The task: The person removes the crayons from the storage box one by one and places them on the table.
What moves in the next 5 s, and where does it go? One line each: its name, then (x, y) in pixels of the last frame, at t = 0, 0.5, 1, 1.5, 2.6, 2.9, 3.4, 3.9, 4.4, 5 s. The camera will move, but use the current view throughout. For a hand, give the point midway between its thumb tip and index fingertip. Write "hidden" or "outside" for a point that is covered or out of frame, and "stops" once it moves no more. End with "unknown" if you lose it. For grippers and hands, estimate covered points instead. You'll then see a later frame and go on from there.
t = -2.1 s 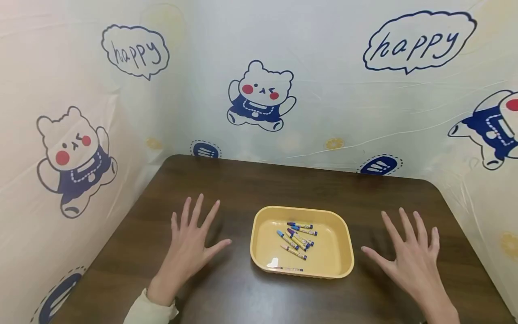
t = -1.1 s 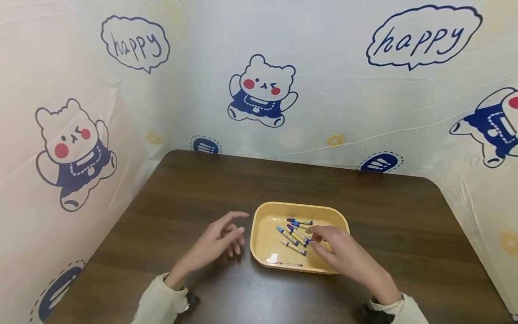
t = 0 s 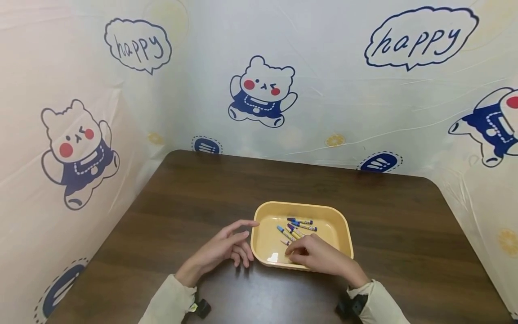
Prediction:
pink crayon: (294, 256) (299, 249) (303, 242) (311, 227) (363, 234) (362, 238) (360, 244) stops
right hand: (280, 259) (285, 264) (296, 242) (303, 228) (357, 234) (355, 238) (354, 244) (354, 244) (356, 236) (333, 233)

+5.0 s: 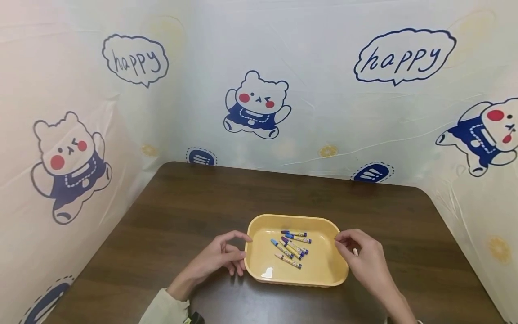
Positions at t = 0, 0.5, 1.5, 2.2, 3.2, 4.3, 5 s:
peach crayon: (288, 261) (288, 261) (286, 260) (287, 260) (293, 247) (314, 233) (354, 236)
right hand: (329, 243) (291, 254) (281, 263) (283, 261) (287, 253) (307, 238) (346, 239)

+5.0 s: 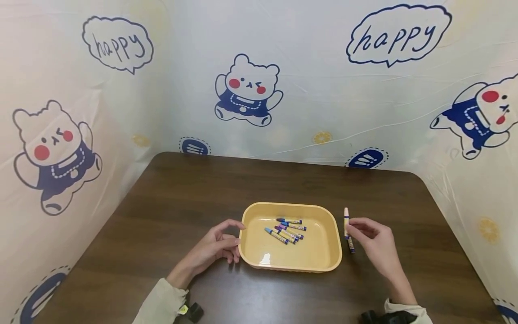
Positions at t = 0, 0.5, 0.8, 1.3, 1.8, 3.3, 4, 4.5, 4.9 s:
peach crayon: (346, 222) (357, 234) (354, 239) stops
right hand: (339, 225) (351, 236) (349, 241) (348, 239) (348, 238) (267, 235) stops

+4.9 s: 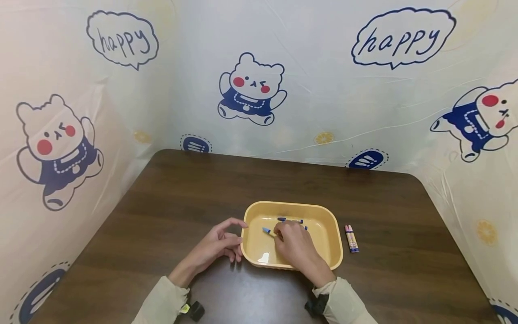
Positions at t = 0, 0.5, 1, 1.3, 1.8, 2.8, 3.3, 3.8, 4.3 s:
light blue crayon: (274, 235) (274, 234) (275, 232) (284, 225) (320, 221) (359, 234) stops
right hand: (270, 238) (269, 236) (269, 234) (279, 228) (315, 224) (354, 235) stops

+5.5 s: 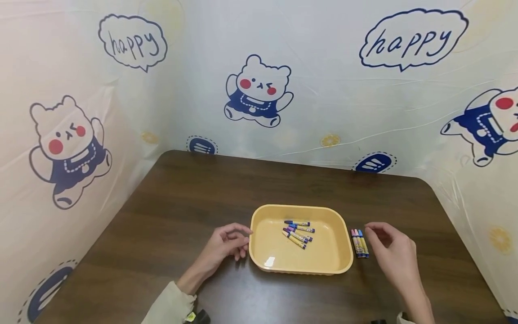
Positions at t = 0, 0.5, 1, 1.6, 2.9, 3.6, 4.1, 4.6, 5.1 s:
pale yellow crayon: (295, 239) (295, 239) (295, 239) (291, 241) (292, 230) (298, 226) (315, 216) (356, 220) (376, 237)
right hand: (359, 228) (329, 231) (293, 227) (283, 242) (283, 234) (286, 231) (309, 219) (350, 223) (369, 237)

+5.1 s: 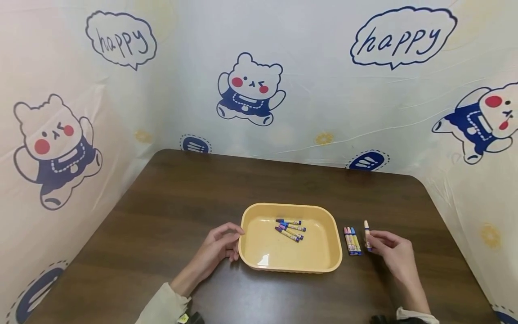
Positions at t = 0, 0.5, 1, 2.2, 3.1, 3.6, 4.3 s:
pale yellow crayon: (367, 235) (359, 241) stops
right hand: (361, 235) (355, 238) (349, 241) (356, 244) (316, 219) (282, 223) (276, 242)

